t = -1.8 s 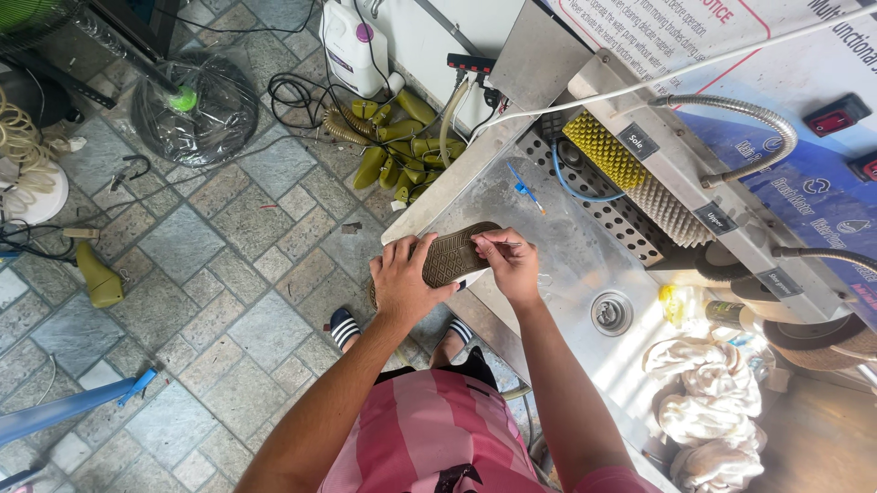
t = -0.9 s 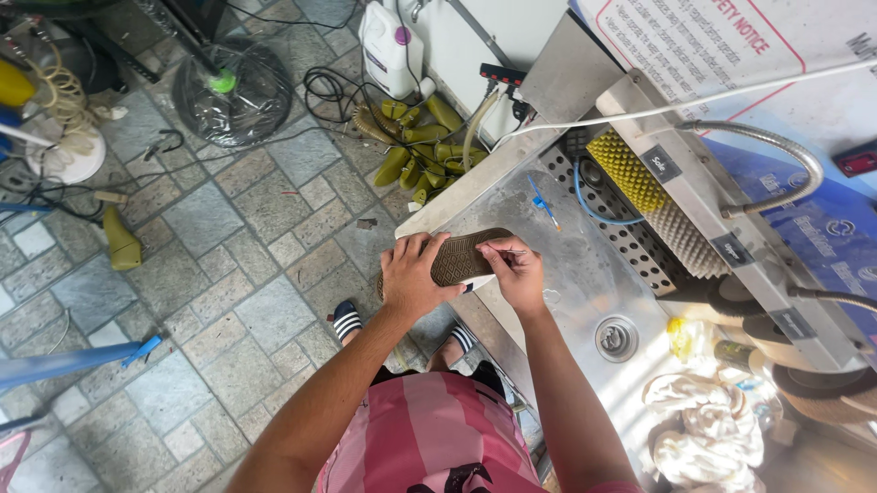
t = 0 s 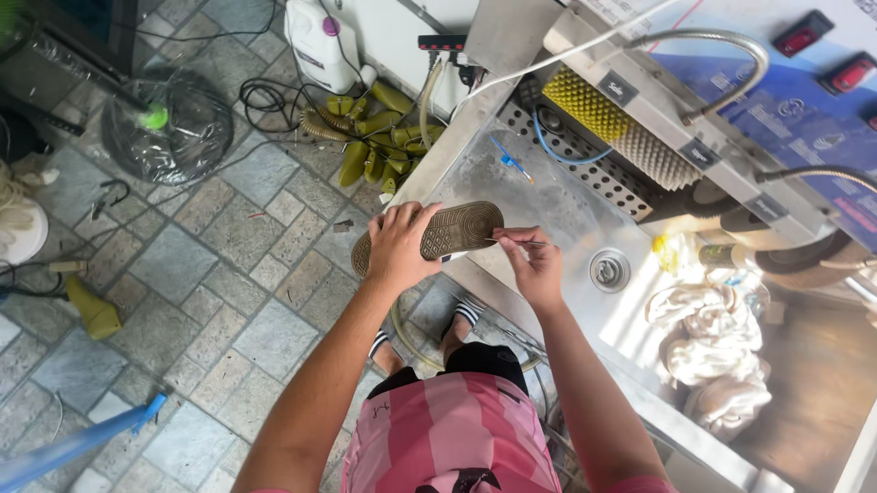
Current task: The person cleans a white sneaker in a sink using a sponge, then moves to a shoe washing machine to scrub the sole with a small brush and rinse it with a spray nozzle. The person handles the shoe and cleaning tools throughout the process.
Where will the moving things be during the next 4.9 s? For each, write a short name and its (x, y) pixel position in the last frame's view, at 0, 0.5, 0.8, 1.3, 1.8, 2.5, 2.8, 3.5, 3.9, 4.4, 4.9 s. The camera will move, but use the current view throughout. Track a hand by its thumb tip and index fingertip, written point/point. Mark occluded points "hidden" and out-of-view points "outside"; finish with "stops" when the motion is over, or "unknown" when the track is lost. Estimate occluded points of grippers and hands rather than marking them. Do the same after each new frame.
thin metal pick tool: (517, 242) (507, 236) (501, 232) (500, 227) (498, 227) (496, 228) (493, 227) (491, 218) stops
right hand: (504, 242)/(506, 239) (488, 236)/(491, 233) (485, 235)/(484, 230) (485, 232)/(486, 229) (483, 230)/(485, 227) (478, 229)/(479, 225) (475, 227)/(478, 224) (474, 220)/(475, 216) stops

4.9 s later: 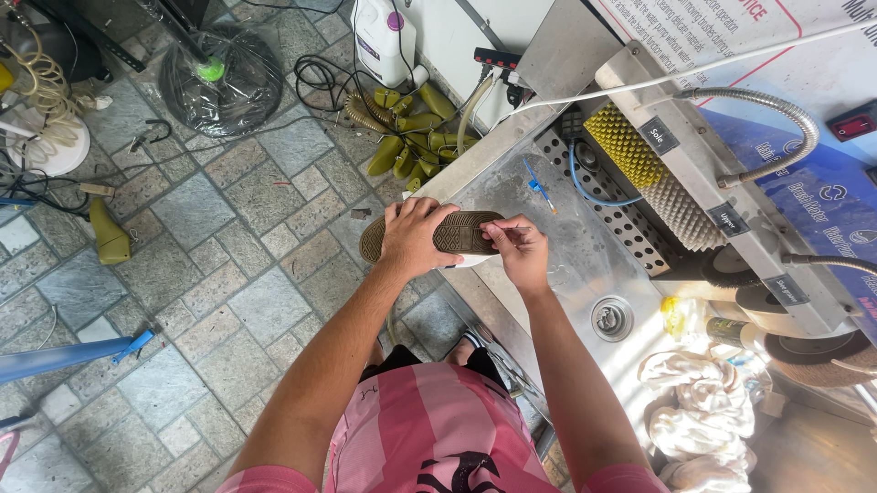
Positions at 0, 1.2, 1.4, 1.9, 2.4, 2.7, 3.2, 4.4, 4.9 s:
thin metal pick tool: (507, 230) (510, 226) (511, 239) (517, 237) (525, 225) (512, 230) (510, 228) (517, 226) (517, 223)
right hand: (492, 228)/(493, 226) (499, 223)/(502, 222) (497, 241)/(500, 238) (507, 234)/(508, 233) (515, 220)/(518, 219) (508, 230)/(512, 229) (512, 229)/(515, 227) (503, 221)/(505, 221) (501, 220)/(503, 221)

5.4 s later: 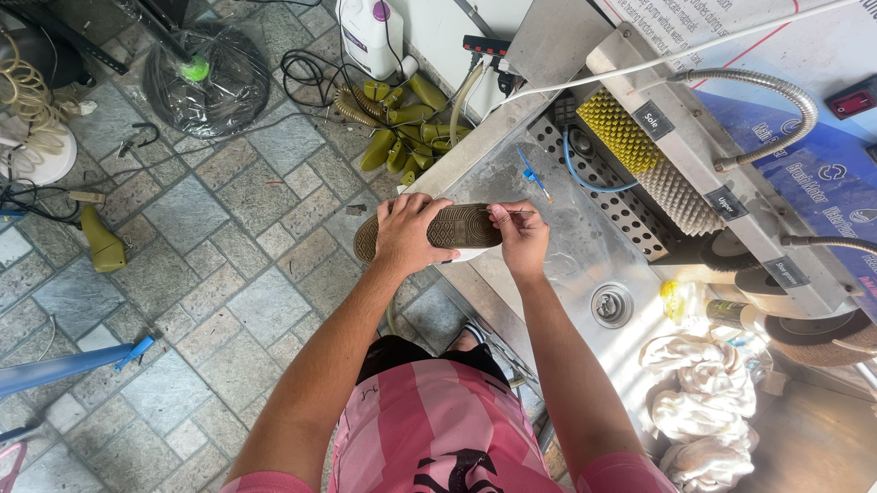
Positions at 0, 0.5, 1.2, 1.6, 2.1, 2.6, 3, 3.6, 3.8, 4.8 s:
thin metal pick tool: (511, 212) (523, 219) (515, 213) (525, 204) (518, 206) (513, 206) (516, 206) (514, 200) (506, 197) (524, 243)
right hand: (497, 207)/(496, 209) (510, 213)/(512, 212) (501, 207)/(503, 209) (514, 196)/(516, 202) (507, 204)/(509, 205) (508, 203)/(511, 203) (508, 205)/(511, 205) (504, 197)/(507, 199) (498, 195)/(501, 197) (521, 240)/(521, 239)

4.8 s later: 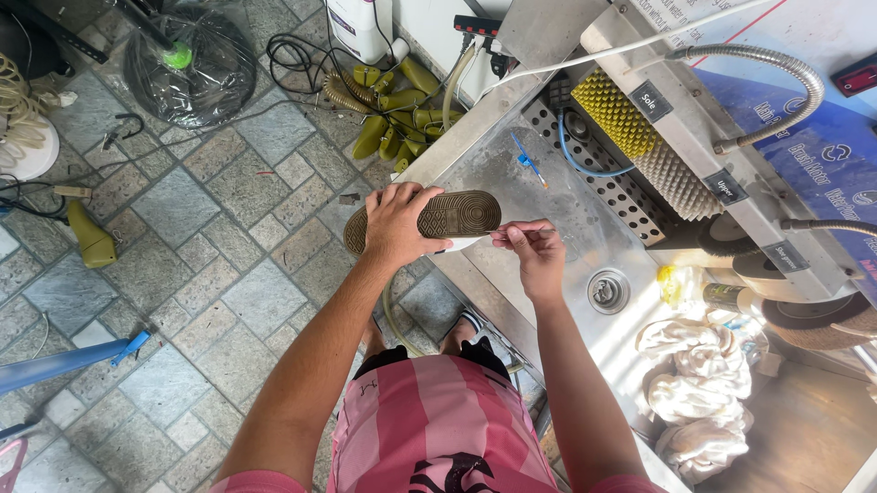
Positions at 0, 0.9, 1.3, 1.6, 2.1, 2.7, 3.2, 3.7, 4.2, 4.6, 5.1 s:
thin metal pick tool: (518, 231) (511, 231) (511, 242) (502, 253) (506, 236) (506, 235) (505, 235) (497, 240) (502, 240) (519, 228) (514, 211)
left hand: (449, 252)/(440, 190) (450, 252)/(439, 190) (449, 248)/(441, 183) (450, 250)/(441, 187) (450, 250)/(442, 187) (449, 251)/(442, 188) (450, 251)/(441, 188) (450, 251)/(441, 189) (451, 250)/(442, 188) (447, 251)/(456, 226) (448, 245)/(454, 222)
right hand: (515, 229)/(515, 227) (505, 228)/(506, 228) (504, 246)/(507, 251) (492, 253)/(496, 259) (495, 235)/(497, 232) (493, 234)/(494, 232) (498, 232)/(497, 231) (488, 237)/(489, 237) (492, 236)/(493, 236) (511, 225)/(514, 226) (500, 207)/(506, 212)

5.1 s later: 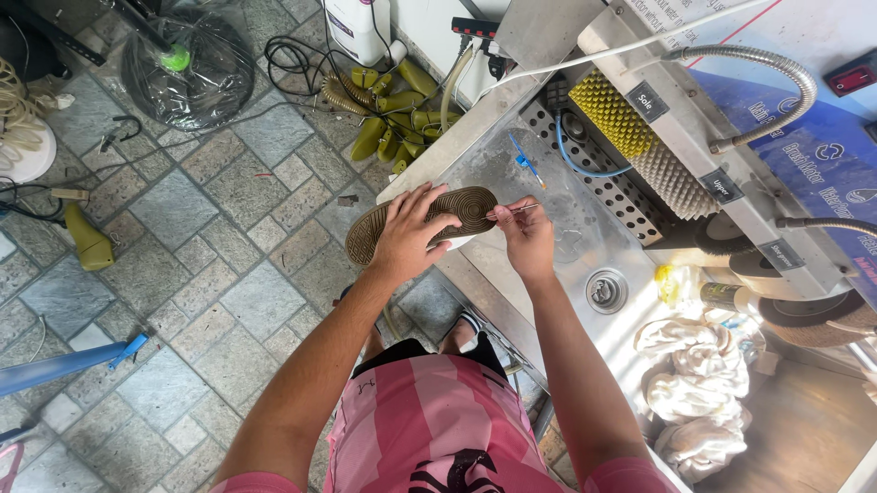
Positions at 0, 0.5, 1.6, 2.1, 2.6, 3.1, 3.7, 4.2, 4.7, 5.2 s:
thin metal pick tool: (514, 211) (514, 212) (519, 219) (514, 213) (511, 229) (514, 224) (513, 227) (527, 201) (526, 197) (519, 200)
left hand: (449, 245)/(455, 223) (451, 243)/(448, 207) (445, 244)/(456, 218) (446, 246)/(461, 216) (447, 245)/(461, 215) (447, 246)/(461, 218) (447, 246)/(464, 214) (447, 245)/(440, 234) (447, 246)/(447, 225) (447, 246)/(447, 225)
right hand: (499, 208)/(506, 213) (501, 208)/(506, 214) (515, 214)/(516, 216) (503, 210)/(505, 217) (507, 222)/(507, 226) (502, 220)/(503, 224) (511, 221)/(512, 224) (520, 198)/(520, 203) (520, 193)/(522, 201) (507, 199)/(512, 204)

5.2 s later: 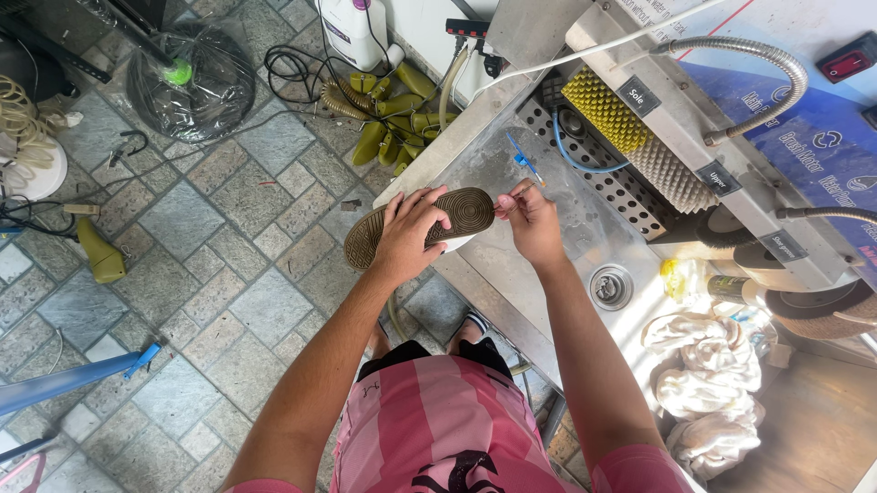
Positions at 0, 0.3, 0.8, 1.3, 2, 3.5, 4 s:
left hand: (444, 248)/(443, 227) (444, 247)/(441, 225) (445, 249)/(442, 227) (445, 248)/(442, 225) (445, 248)/(442, 221) (444, 248)/(461, 213) (444, 248)/(464, 248)
right hand: (503, 198)/(508, 203) (512, 188)/(516, 194) (494, 192)/(500, 196) (498, 202)/(506, 206) (506, 208)/(508, 215) (518, 204)/(517, 212) (522, 198)/(520, 202)

